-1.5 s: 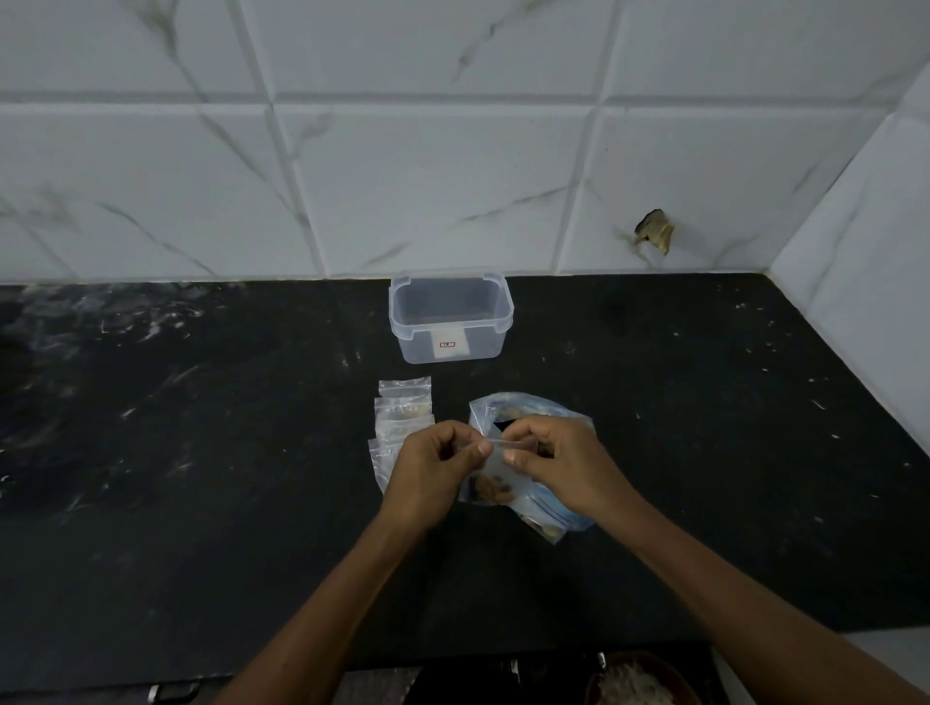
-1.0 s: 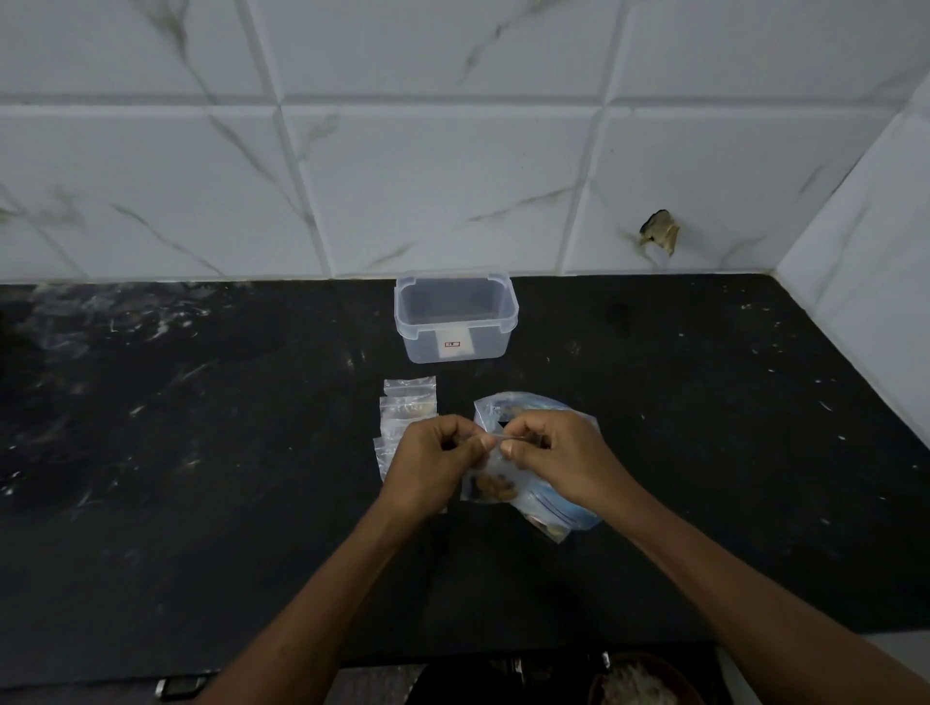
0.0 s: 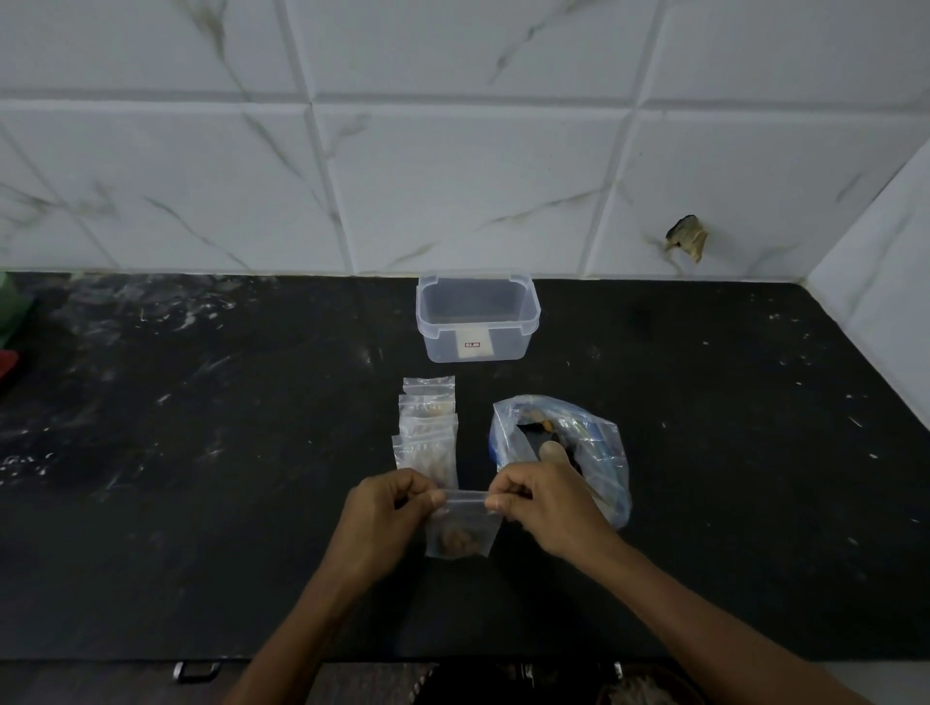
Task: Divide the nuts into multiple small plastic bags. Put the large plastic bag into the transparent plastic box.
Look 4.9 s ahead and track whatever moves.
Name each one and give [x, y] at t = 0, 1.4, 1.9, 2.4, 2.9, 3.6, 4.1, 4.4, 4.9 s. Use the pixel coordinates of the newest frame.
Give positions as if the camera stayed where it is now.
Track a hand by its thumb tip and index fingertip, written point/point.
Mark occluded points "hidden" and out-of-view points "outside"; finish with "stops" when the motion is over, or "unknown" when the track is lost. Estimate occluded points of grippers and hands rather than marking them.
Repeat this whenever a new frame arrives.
small clear zip bag of nuts: [462, 525] [429, 497] [428, 494] [443, 512] stops
wooden spoon: [554, 454] [554, 454] [554, 454] [565, 467] [598, 469] [552, 572] stops
large plastic bag with blue zip: [567, 454] [567, 454] [567, 454] [567, 454] [563, 469] [576, 461] [583, 463] [579, 457] [585, 451]
left hand: [434, 491]/[439, 504] [413, 521]/[415, 516] [406, 489]/[410, 489] [513, 460]/[510, 471] [530, 458]/[520, 470] [537, 462]/[540, 471] [487, 406]/[494, 416] [494, 392]/[502, 420] [495, 397]/[506, 415]
right hand: [489, 497]/[488, 497] [449, 522]/[454, 522] [522, 475]/[519, 482] [581, 468]/[588, 479] [632, 475]/[633, 486] [575, 561]/[583, 572] [647, 437]/[646, 445] [610, 463]/[607, 460] [620, 464]/[608, 449]

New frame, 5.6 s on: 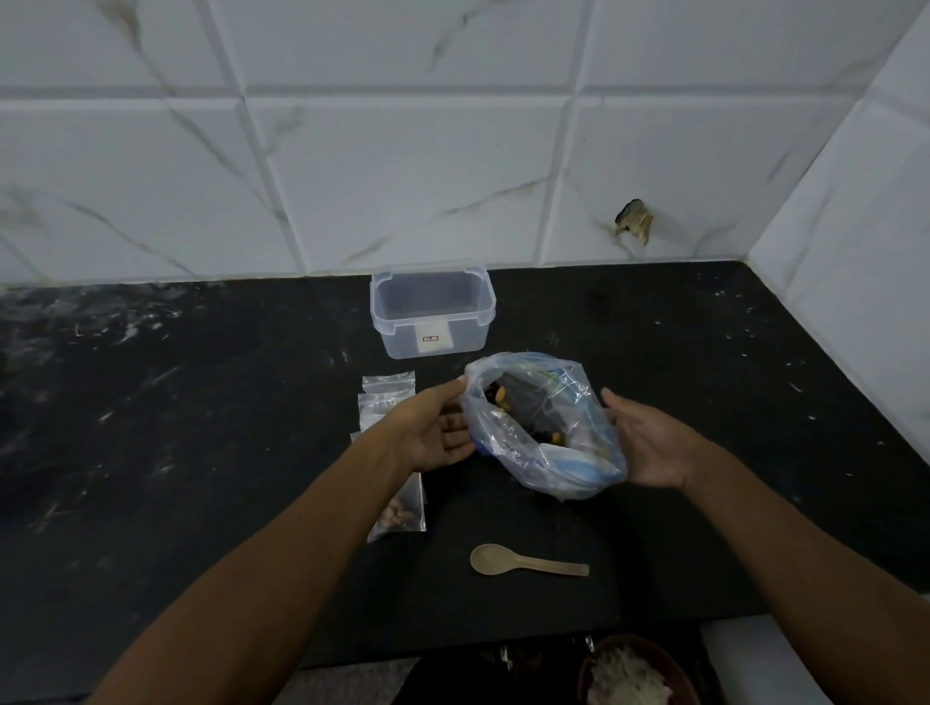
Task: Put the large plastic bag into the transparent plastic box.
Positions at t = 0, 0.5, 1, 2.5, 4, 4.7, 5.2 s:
large plastic bag with blue zip: [543, 426] [547, 431] [533, 428] [520, 431] [524, 441] [531, 458] [534, 458]
left hand: [473, 382]/[480, 403] [475, 413]/[472, 413] [460, 409]/[459, 403] [436, 407]/[436, 398] [457, 390]/[462, 410] [458, 426]/[467, 434] [460, 413]/[465, 419]
right hand: [597, 395]/[564, 418] [585, 421]/[575, 404] [582, 396]/[571, 396] [591, 433]/[581, 420] [585, 406]/[585, 419] [598, 399]/[592, 426] [600, 426]/[604, 423]

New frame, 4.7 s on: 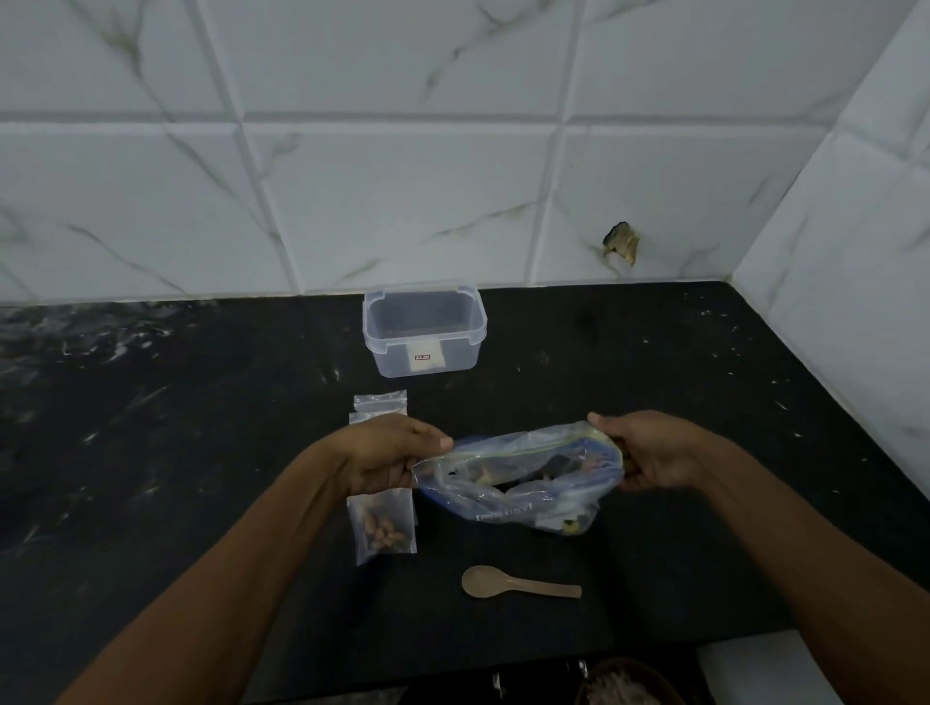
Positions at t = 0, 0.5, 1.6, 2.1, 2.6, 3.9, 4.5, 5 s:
large plastic bag with blue zip: [520, 478] [522, 478] [521, 454] [521, 452] [514, 433] [521, 428] [532, 451] [518, 447]
left hand: [449, 446]/[458, 454] [451, 433]/[456, 438] [434, 418]/[444, 418] [452, 432]/[440, 428] [435, 403]/[428, 410] [455, 376]/[446, 357] [577, 407]/[566, 387] [582, 391]/[592, 371]
right hand: [588, 418]/[582, 445] [590, 444]/[594, 441] [608, 423]/[592, 416] [598, 435]/[595, 424] [593, 416]/[600, 410] [589, 421]/[585, 403] [593, 421]/[587, 424] [586, 411]/[587, 425]

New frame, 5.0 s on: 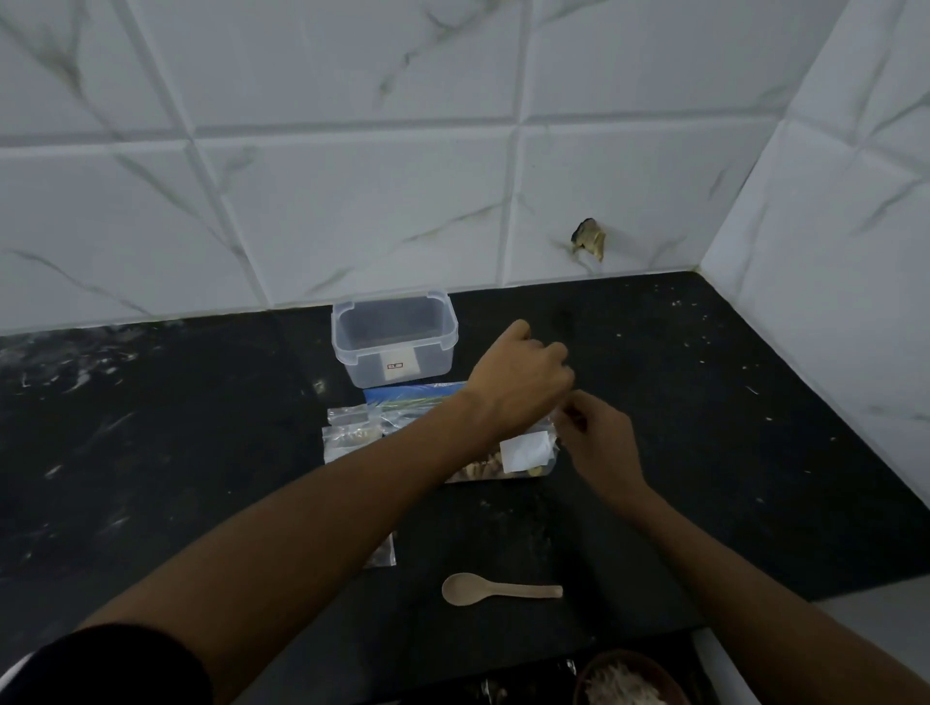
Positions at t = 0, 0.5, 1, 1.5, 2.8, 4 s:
large plastic bag with blue zip: [491, 451] [498, 428] [493, 434] [488, 414] [516, 432] [488, 413]
left hand: [551, 390]/[560, 370] [531, 325]/[535, 333] [543, 351]/[548, 350] [465, 297]/[460, 305] [388, 381]/[400, 373] [406, 317]/[414, 315]
right hand: [558, 411]/[559, 424] [561, 428]/[566, 439] [554, 428]/[558, 423] [570, 421]/[580, 439] [396, 383]/[407, 363] [459, 344]/[440, 294]

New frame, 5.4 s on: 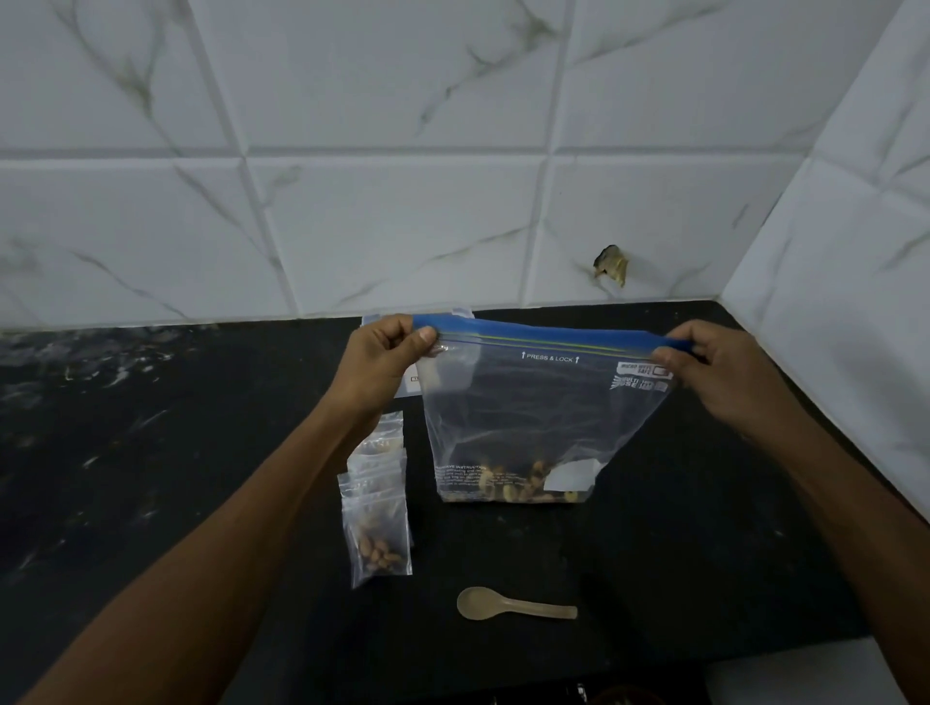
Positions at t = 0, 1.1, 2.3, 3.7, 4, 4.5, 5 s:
large plastic bag with blue zip: [527, 411] [521, 422] [517, 407] [516, 440] [511, 453] [508, 459] [494, 368]
left hand: [430, 333]/[437, 344] [538, 340]/[535, 333] [421, 328]/[419, 345] [423, 371]/[433, 387] [443, 426]/[441, 408] [440, 449]/[439, 424] [409, 341]/[420, 333]
right hand: [652, 352]/[653, 351] [531, 355]/[532, 349] [640, 351]/[630, 349] [597, 430]/[592, 386] [591, 431]/[593, 430] [582, 465]/[566, 435] [575, 357]/[562, 347]

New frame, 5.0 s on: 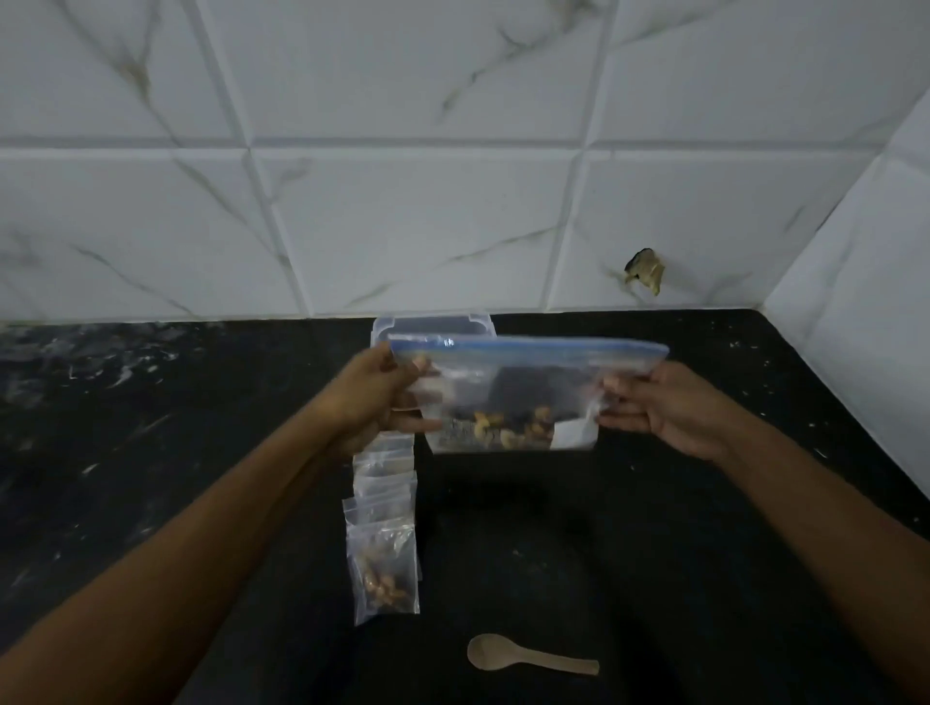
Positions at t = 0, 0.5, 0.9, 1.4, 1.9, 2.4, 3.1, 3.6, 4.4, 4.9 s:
large plastic bag with blue zip: [516, 394] [437, 273] [422, 308] [430, 319] [436, 318] [437, 330] [435, 343] [435, 351] stops
left hand: [422, 363]/[435, 352] [356, 267]/[365, 269] [348, 299]/[358, 302] [364, 298]/[366, 291] [382, 304]/[380, 295] [385, 298]/[383, 297] [378, 312]/[380, 307] [373, 316]/[378, 334] [388, 328]/[392, 325] [407, 357]/[390, 309]
right hand: [608, 385]/[593, 372] [503, 251]/[502, 253] [469, 291]/[469, 294] [485, 305]/[484, 297] [482, 296]/[483, 287] [485, 296]/[494, 291] [477, 309]/[516, 282] [489, 319]/[490, 319] [473, 364]/[468, 332] [469, 337]/[485, 330]

